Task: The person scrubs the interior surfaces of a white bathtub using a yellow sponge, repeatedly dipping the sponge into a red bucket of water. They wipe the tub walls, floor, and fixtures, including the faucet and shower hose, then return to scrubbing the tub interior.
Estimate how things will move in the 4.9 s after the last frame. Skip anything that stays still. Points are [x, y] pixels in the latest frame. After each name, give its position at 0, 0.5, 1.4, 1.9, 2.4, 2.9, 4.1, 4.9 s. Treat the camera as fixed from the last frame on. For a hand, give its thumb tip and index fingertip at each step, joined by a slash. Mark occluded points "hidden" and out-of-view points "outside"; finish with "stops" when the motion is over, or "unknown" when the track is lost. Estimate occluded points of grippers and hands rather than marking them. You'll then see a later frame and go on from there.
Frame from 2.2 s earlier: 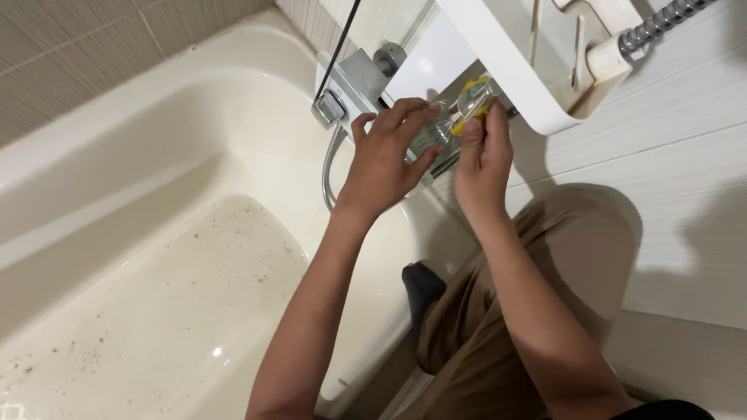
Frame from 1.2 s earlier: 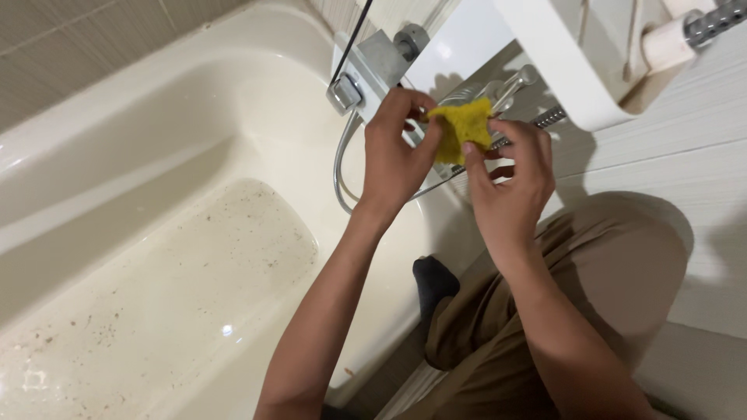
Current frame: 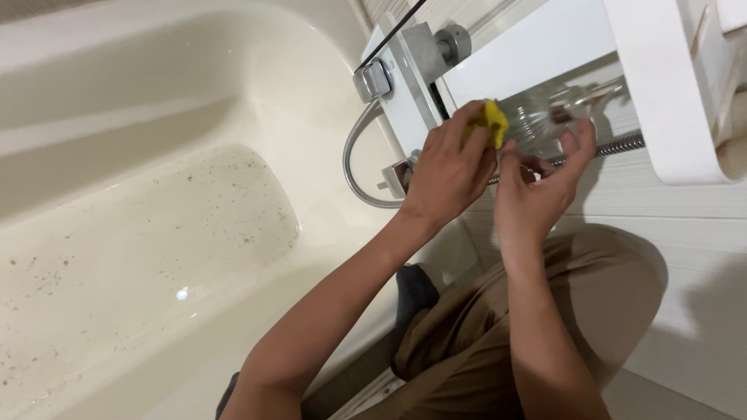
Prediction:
yellow sponge: [490, 124] [540, 38] [502, 33] [426, 89] [404, 98] [416, 112] [244, 344] [157, 413]
left hand: [494, 152]/[488, 129] [540, 82]/[551, 43] [486, 69]/[516, 29] [391, 122]/[421, 88] [419, 125]/[408, 88] [404, 123]/[419, 113] [169, 400]/[166, 388] outside
right hand: [508, 147]/[581, 117] [492, 155]/[544, 124] [485, 155]/[540, 124] [499, 165]/[547, 123] [513, 175]/[527, 151] [456, 179]/[489, 139] [265, 345]/[247, 346] [183, 419]/[171, 413]

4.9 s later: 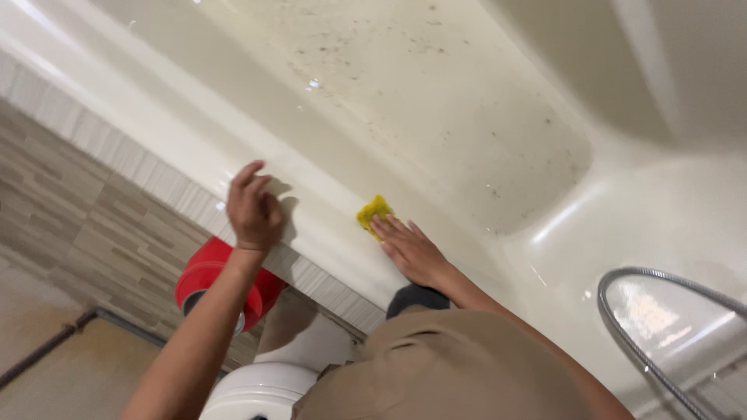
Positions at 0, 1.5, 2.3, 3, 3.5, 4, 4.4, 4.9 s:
yellow sponge: [375, 216] [266, 187] [297, 174] [248, 142] [162, 101] [102, 81] [220, 119] [272, 136]
left hand: [264, 186]/[268, 174] [233, 201]/[215, 187] [237, 203]/[212, 185] [240, 199]/[215, 181] [241, 201]/[217, 183] [245, 200]/[220, 182] [241, 200]/[217, 182] [239, 202]/[215, 186]
right hand: [385, 245]/[373, 224] [297, 230]/[275, 199] [301, 206]/[293, 165] [253, 176]/[245, 131] [176, 135]/[162, 93] [117, 129]/[93, 76] [224, 154]/[211, 109] [275, 157]/[270, 131]

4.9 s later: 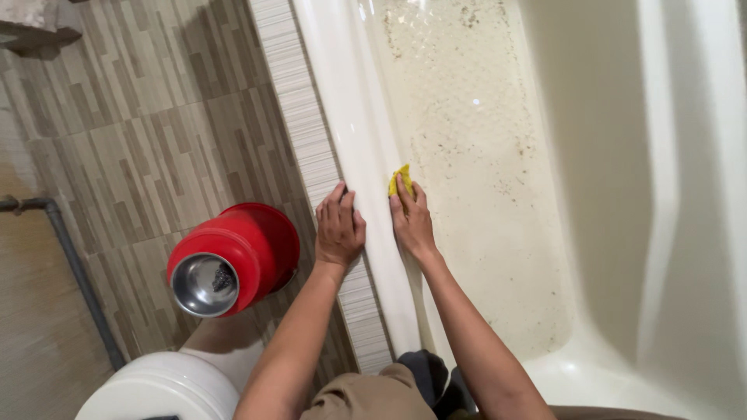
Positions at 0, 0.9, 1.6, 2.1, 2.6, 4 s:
yellow sponge: [402, 183] [397, 183] [404, 174] [415, 203] [370, 194] [337, 74]
left hand: [355, 214]/[351, 192] [354, 211]/[350, 191] [352, 212]/[349, 190] [353, 209]/[348, 186] [329, 209]/[329, 168] [358, 207]/[330, 175]
right hand: [395, 199]/[399, 179] [390, 203]/[396, 179] [393, 182]/[406, 168] [405, 213]/[418, 199] [361, 226]/[373, 187] [322, 110]/[331, 71]

